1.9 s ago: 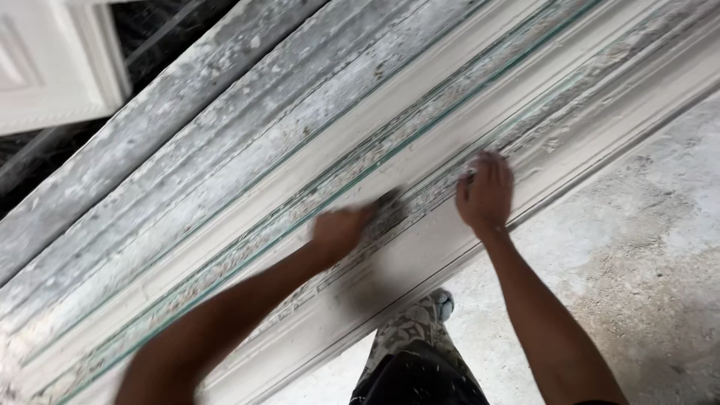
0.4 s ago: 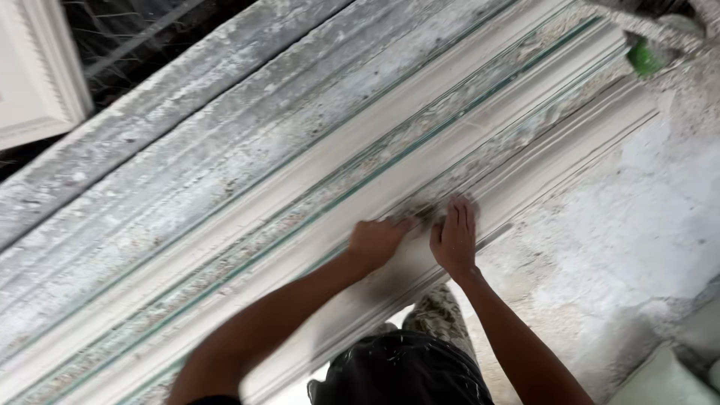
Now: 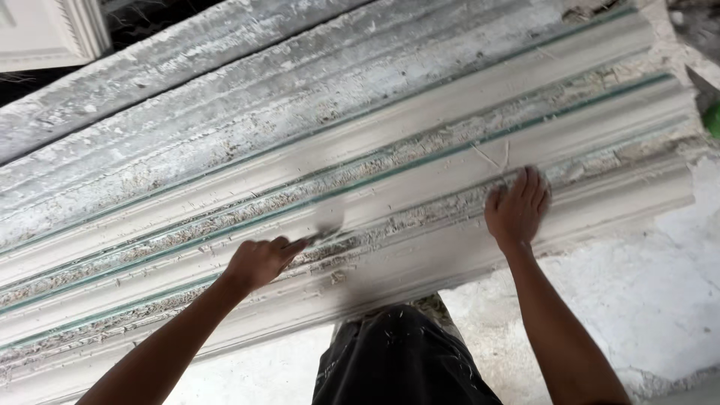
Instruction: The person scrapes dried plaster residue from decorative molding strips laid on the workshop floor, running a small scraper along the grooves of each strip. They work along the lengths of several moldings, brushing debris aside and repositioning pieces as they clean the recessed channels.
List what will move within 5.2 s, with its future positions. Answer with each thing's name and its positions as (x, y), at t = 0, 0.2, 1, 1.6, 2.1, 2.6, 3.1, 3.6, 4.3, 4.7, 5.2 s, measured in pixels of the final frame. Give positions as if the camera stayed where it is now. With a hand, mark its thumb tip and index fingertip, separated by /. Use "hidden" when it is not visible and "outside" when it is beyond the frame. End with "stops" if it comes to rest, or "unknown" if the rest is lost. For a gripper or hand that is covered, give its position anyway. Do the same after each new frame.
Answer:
small metal scraper with purple handle: (312, 239) (295, 247) (359, 229) (387, 235) (422, 216) (476, 189) (485, 182) (489, 181) (476, 192) (493, 182) (485, 185)
left hand: (288, 255)/(303, 239) (284, 260)/(300, 240) (331, 246)/(350, 229) (354, 251)/(375, 233) (411, 232)/(417, 209) (459, 208)/(465, 188) (473, 187)/(473, 180) (469, 184)/(476, 181) (463, 205)/(472, 189) (460, 199)/(472, 183) (464, 200)/(479, 180)
right hand: (500, 187)/(525, 167) (499, 189)/(525, 169) (514, 192)/(537, 170) (513, 192)/(535, 168) (519, 198)/(540, 172) (631, 172)/(654, 149) (634, 167)/(648, 145) (631, 167)/(652, 143) (638, 170)/(654, 147) (636, 169)/(653, 146) (633, 165)/(662, 139)

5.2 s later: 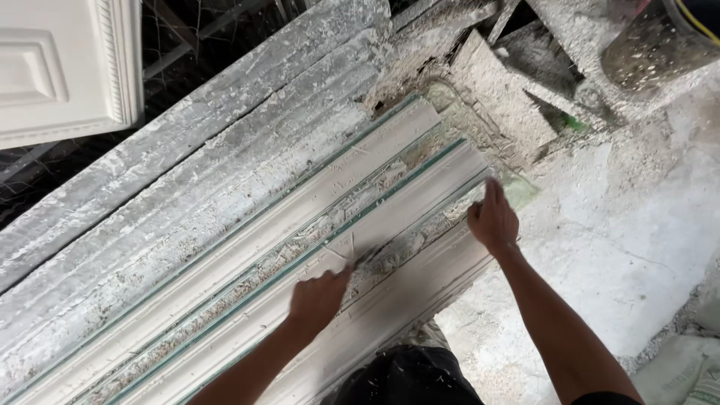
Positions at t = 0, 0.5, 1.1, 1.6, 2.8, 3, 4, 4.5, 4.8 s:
small metal scraper with purple handle: (354, 264) (353, 266) (412, 222) (470, 180) (320, 308) (317, 340) outside outside outside
left hand: (338, 286)/(349, 261) (342, 283)/(349, 265) (404, 243)/(412, 222) (462, 191)/(460, 188) (318, 333)/(315, 306) (330, 369)/(313, 353) outside outside outside
right hand: (478, 203)/(491, 177) (479, 194)/(489, 173) (478, 199)/(483, 179) (479, 200)/(480, 175) (487, 186)/(487, 166) (431, 206)/(429, 199) outside outside outside

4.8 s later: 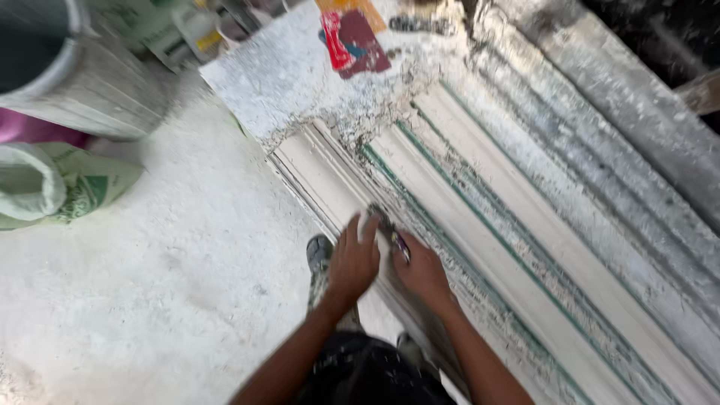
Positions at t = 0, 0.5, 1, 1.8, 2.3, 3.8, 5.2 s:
small metal scraper with purple handle: (390, 232) (361, 201) (348, 188) (365, 179) (358, 204) (421, 251) (531, 355)
left hand: (375, 245)/(370, 217) (350, 192)/(349, 180) (328, 179)/(332, 164) (355, 180)/(355, 179) (358, 213)/(363, 203) (406, 227)/(420, 236) (515, 326)/(538, 337)
right hand: (394, 244)/(399, 222) (357, 207)/(361, 184) (337, 193)/(347, 176) (363, 188)/(368, 169) (350, 276)/(363, 236) (431, 347)/(490, 384) outside

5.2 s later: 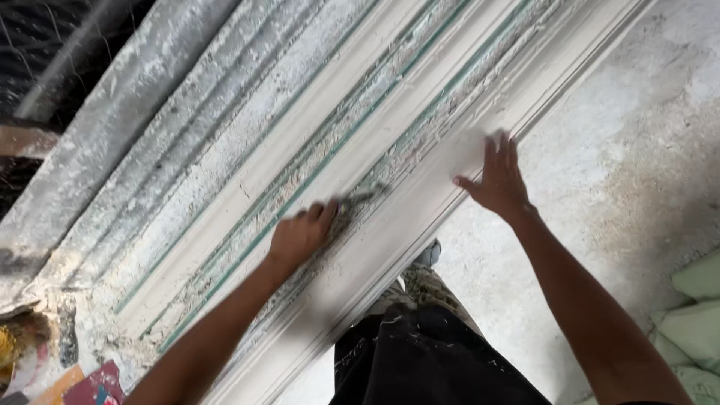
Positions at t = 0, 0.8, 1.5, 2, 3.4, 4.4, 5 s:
small metal scraper with purple handle: (351, 200) (415, 145) outside outside outside outside outside
left hand: (325, 220)/(332, 198) (398, 161)/(400, 151) (531, 7)/outside outside outside outside outside
right hand: (453, 181)/(491, 134) (442, 185)/(481, 144) (523, 118)/(547, 86) (629, 25)/(623, 14) outside outside outside

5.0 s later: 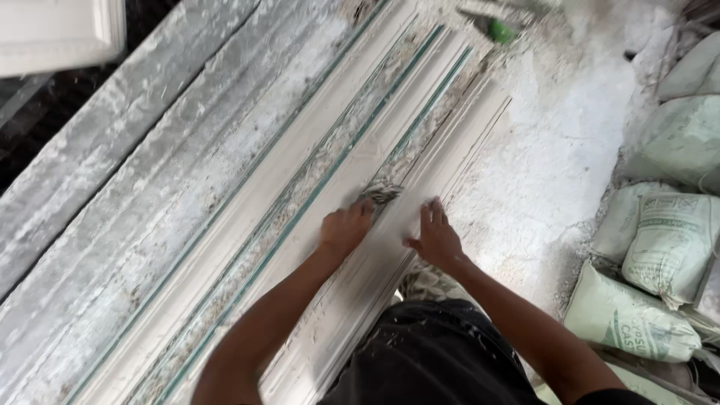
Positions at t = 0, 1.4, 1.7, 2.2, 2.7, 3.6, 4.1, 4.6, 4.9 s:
small metal scraper with purple handle: (377, 199) (355, 229) (347, 239) (350, 234) (391, 191) (381, 164) (375, 338) outside outside
long white plaster molding strip: (366, 276) (347, 318) (348, 312) (350, 310) (355, 293) (334, 307) (147, 392) stops
left hand: (353, 225)/(359, 207) (356, 252)/(353, 235) (339, 251)/(349, 234) (348, 248)/(351, 231) (386, 205)/(387, 189) (389, 186)/(370, 173) (385, 329)/(370, 341) outside outside
right hand: (401, 240)/(428, 199) (495, 111)/(482, 111) (492, 113)/(480, 114) (493, 113)/(480, 114) (492, 114)/(479, 116) (469, 105)/(463, 113) unknown

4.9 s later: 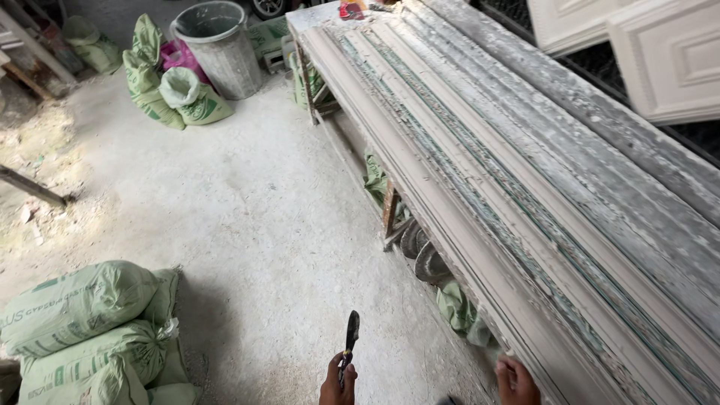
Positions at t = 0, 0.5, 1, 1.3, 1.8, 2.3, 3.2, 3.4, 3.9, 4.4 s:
small metal scraper with purple handle: (349, 347) (331, 294) (319, 241) (312, 186) (308, 114) (313, 80) (304, 62) (310, 71) (303, 79) (310, 85)
left hand: (353, 362)/(345, 349) (334, 300)/(326, 293) (323, 247)/(314, 240) (314, 196)/(307, 189) (311, 126)/(306, 115) (315, 88)/(312, 84) (309, 71)/(307, 68) (310, 75)/(308, 70) (301, 81)/(302, 85) (300, 85)/(311, 85)
right hand: (497, 356)/(499, 348) (429, 278)/(427, 276) (393, 213)/(397, 220) (366, 176)/(370, 182) (351, 124)/(353, 122) (342, 104)/(345, 93) (337, 91)/(342, 83) (338, 88)/(342, 82) (336, 86)/(339, 80) (345, 99)/(347, 93)

